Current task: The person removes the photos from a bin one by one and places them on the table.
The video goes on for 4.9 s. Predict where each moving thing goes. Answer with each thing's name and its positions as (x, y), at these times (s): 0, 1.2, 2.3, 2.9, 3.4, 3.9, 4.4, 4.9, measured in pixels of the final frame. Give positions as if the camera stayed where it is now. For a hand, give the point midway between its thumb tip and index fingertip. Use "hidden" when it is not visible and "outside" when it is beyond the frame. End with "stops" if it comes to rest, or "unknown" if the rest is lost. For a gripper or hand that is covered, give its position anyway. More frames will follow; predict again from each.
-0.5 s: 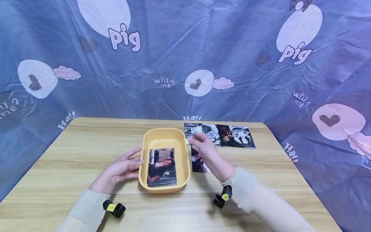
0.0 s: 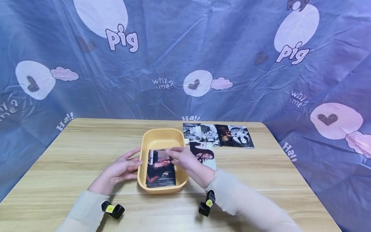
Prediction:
dark photo of a red-haired woman: (161, 168) (158, 163) (165, 146) (200, 142) (224, 149) (229, 155) stops
right hand: (172, 151) (169, 157) (180, 146) (214, 143) (238, 150) (244, 155) (244, 155) (234, 144)

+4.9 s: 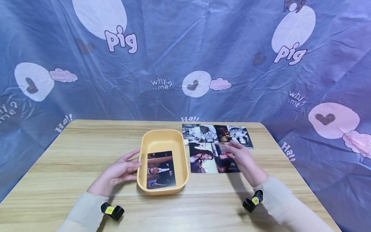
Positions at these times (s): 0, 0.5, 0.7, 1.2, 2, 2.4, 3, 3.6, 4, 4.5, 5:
photo of a man in a suit: (161, 169) (161, 169) (161, 169) (161, 170) (158, 169) (159, 165) (162, 153) (194, 138) (221, 145) (246, 148) (251, 154)
right hand: (233, 144) (204, 139) (188, 142) (168, 155) (170, 158) (168, 157) (173, 145) (208, 134) (235, 139) (257, 144) (263, 151)

